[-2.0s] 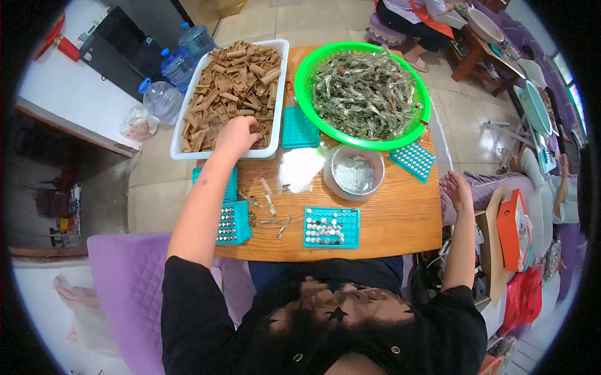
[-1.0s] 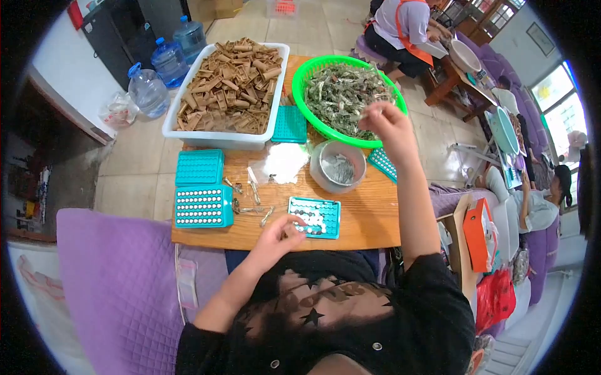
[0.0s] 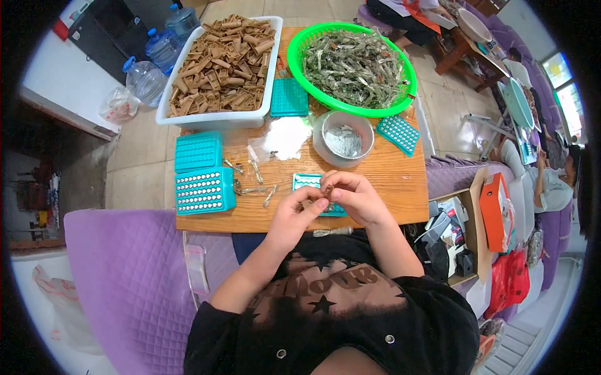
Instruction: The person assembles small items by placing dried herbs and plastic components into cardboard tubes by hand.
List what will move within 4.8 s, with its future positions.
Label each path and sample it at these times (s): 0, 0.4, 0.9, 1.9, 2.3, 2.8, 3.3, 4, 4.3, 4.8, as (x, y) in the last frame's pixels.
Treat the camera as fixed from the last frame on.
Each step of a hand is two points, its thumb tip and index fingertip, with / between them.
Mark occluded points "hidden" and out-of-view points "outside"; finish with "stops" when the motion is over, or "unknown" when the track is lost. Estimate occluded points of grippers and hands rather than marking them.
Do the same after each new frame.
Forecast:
brown half-tube shell: (327, 191) (323, 192) (297, 199) (304, 204) (289, 195) (292, 204) (265, 213) (270, 205) stops
bundled wire string light: (333, 231) (326, 236) (306, 218) (311, 224) (294, 199) (286, 213) (278, 226) (284, 219) stops
left hand: (325, 204)/(329, 204) (317, 205)/(312, 192) (302, 208)/(299, 183) (306, 210)/(309, 190) (288, 197)/(288, 182) (290, 205)/(289, 195) (257, 210)/(263, 198) (264, 206)/(265, 191) stops
right hand: (331, 194)/(323, 187) (331, 192)/(325, 187) (312, 206)/(314, 199) (312, 202)/(313, 191) (302, 213)/(307, 180) (300, 215)/(300, 195) (273, 160)/(269, 153) (285, 160)/(284, 139) (290, 208)/(285, 188) (327, 187)/(326, 181)

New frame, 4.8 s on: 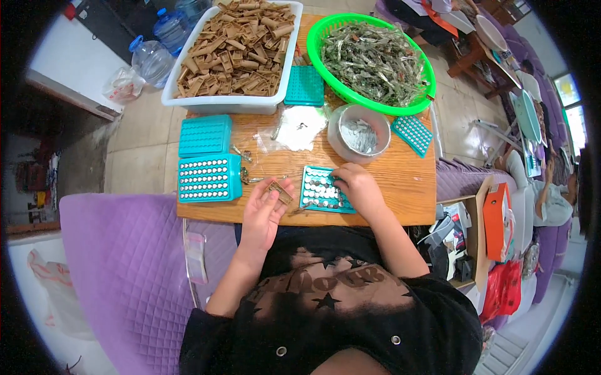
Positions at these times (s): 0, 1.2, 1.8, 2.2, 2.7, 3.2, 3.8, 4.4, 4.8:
brown half-tube shell: (280, 193) (285, 195) (287, 196) (291, 197) (295, 198) (305, 198) (296, 200) (288, 201) (301, 207)
bundled wire string light: (295, 213) (299, 215) (304, 215) (305, 216) (307, 218) hidden hidden (299, 222) (312, 227)
left hand: (273, 193)/(275, 178) (277, 193)/(279, 180) (280, 194)/(283, 180) (283, 195)/(287, 181) (287, 196)/(291, 182) (301, 199)/(305, 186) (300, 199)/(304, 191) (281, 192)/(284, 181) (294, 197)/(300, 186)
right hand: (338, 182)/(337, 176) (340, 186)/(338, 181) (340, 186)/(338, 181) (337, 186)/(336, 182) (338, 187)/(335, 182) (314, 202)/(313, 195) (309, 216)/(313, 204) (336, 194)/(339, 189) (340, 197)/(343, 190)

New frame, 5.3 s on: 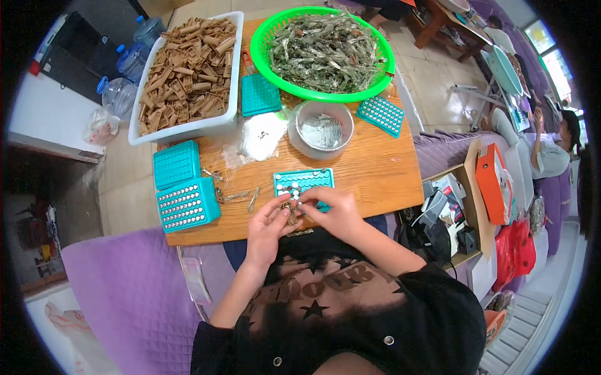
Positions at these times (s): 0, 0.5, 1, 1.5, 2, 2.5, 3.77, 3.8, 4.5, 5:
brown half-tube shell: (292, 213) (287, 210) (295, 216) (289, 210) (275, 206) (258, 215) (270, 208) (269, 209) (271, 215) (273, 216)
bundled wire string light: (299, 232) (301, 232) (305, 233) (305, 228) (290, 221) (276, 231) hidden hidden hidden hidden
left hand: (287, 210)/(290, 196) (294, 214)/(289, 192) (286, 214)/(294, 198) (281, 210)/(288, 195) (265, 204)/(268, 189) (253, 216)/(251, 200) (266, 210)/(266, 196) (265, 210)/(266, 196) (265, 215)/(266, 202) (266, 217)/(267, 203)
right hand: (303, 209)/(304, 201) (299, 208)/(297, 200) (298, 210)/(295, 198) (291, 205)/(293, 200) (265, 171)/(265, 158) (197, 91)/(190, 76) (207, 114)/(190, 93) (207, 117)/(190, 96) (268, 99)/(261, 89) (239, 83)/(245, 67)

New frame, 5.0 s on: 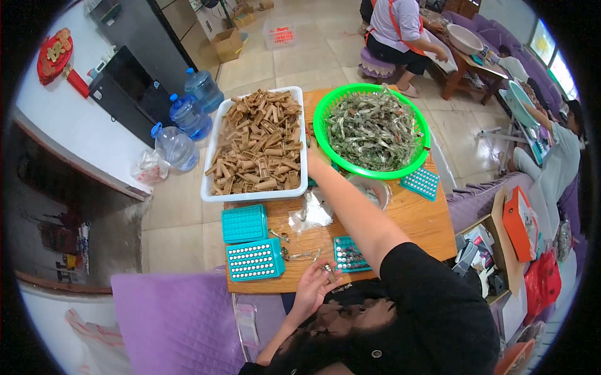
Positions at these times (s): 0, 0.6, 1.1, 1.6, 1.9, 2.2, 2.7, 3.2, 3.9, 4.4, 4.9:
brown half-tube shell: (331, 272) (331, 272) (333, 272) (336, 273) (335, 275) (337, 273) (338, 276) (318, 261) (339, 252) (339, 254) (345, 249)
brown half-tube shell: hidden hidden hidden hidden hidden hidden (273, 153) (324, 248) (351, 254) (349, 251) (349, 248)
empty teal battery tray: (317, 176) (317, 176) (323, 188) (329, 188) (328, 191) (326, 174) stops
left hand: (325, 273)/(326, 261) (326, 273)/(327, 261) (329, 272)/(331, 261) (333, 271)/(336, 261) (331, 272)/(333, 261) (333, 271)/(336, 260) (334, 275)/(337, 264) (315, 262)/(313, 247) (341, 257)/(335, 242) (334, 257)/(331, 243) (343, 256)/(340, 242)
right hand: (300, 154)/(304, 139) (296, 175)/(285, 154) (307, 176)/(301, 164) (310, 183)/(308, 165) (312, 185)/(315, 173) (315, 192)/(318, 178) (268, 148)/(268, 135) (336, 239)/(325, 222) (357, 256)/(355, 239) (348, 258)/(346, 242) (350, 258)/(350, 241)

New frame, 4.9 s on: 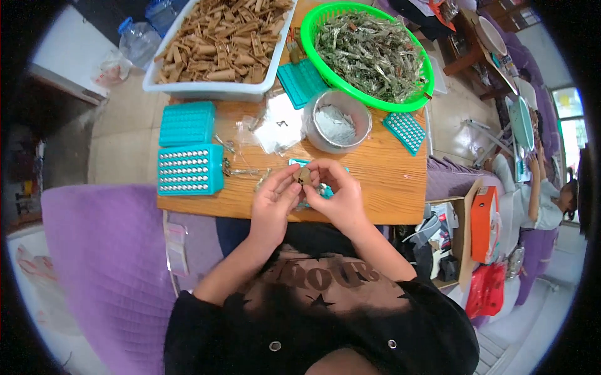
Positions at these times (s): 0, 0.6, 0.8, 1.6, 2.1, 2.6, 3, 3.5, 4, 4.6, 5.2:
brown half-tube shell: (300, 176) (314, 184) (302, 191) (299, 204) (313, 207) (306, 215) (317, 222) (309, 204) (289, 220) (270, 187) (280, 173)
brown half-tube shell: (306, 176) (318, 183) (307, 191) (303, 204) (316, 207) (307, 213) (320, 220) (312, 202) (290, 218) (272, 187) (282, 172)
bundled wire string light: hidden hidden hidden hidden (324, 245) (338, 233) (336, 241) (326, 216) (315, 231) (286, 218) (295, 216)
left hand: (297, 184)/(296, 166) (313, 193)/(314, 171) (312, 201)/(308, 178) (312, 213)/(310, 189) (313, 218)/(311, 196) (308, 221)/(305, 200) (318, 234)/(323, 212) (311, 213)/(308, 198) (307, 230)/(300, 220) (282, 189)/(286, 183) (304, 172)/(305, 166)
right hand: (305, 190)/(310, 168) (316, 197)/(324, 177) (305, 203)/(313, 186) (313, 210)/(316, 191) (306, 216)/(305, 190) (318, 223)/(316, 200) (315, 235)/(313, 202) (315, 212)/(301, 190) (334, 123)/(333, 123) (351, 127)/(346, 119) (323, 180)/(324, 173)

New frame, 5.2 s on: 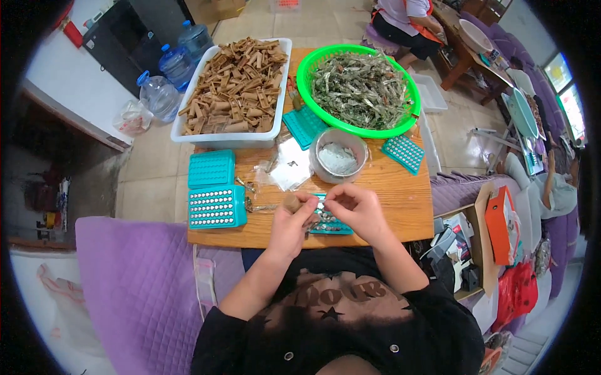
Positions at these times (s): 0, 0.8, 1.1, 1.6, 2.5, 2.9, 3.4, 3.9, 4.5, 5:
brown half-tube shell: (293, 203) (313, 205) (313, 206) (311, 207) (436, 174) hidden hidden hidden hidden hidden
brown half-tube shell: (295, 202) (315, 204) (315, 205) (311, 206) (436, 174) hidden hidden hidden hidden hidden
brown half-tube shell: hidden hidden hidden hidden hidden hidden (266, 97) hidden hidden (315, 215)
bundled wire string light: hidden hidden hidden hidden hidden hidden hidden hidden (343, 83) (345, 160)
left hand: (312, 201)/(313, 196) (320, 212)/(322, 209) (320, 212)/(322, 209) (318, 210)/(319, 210) (259, 199)/(265, 193) (245, 142)/(249, 137) (262, 99)/(263, 93) (301, 226)/(291, 230) (307, 225)/(307, 239) (318, 194)/(326, 186)
right hand: (329, 206)/(329, 199) (328, 209)/(328, 198) (327, 210)/(327, 199) (319, 212)/(321, 201) (439, 173)/(440, 175) (423, 172)/(422, 172) (438, 137)/(436, 134) (347, 96)/(344, 93) (350, 84)/(351, 82) (355, 165)/(353, 158)

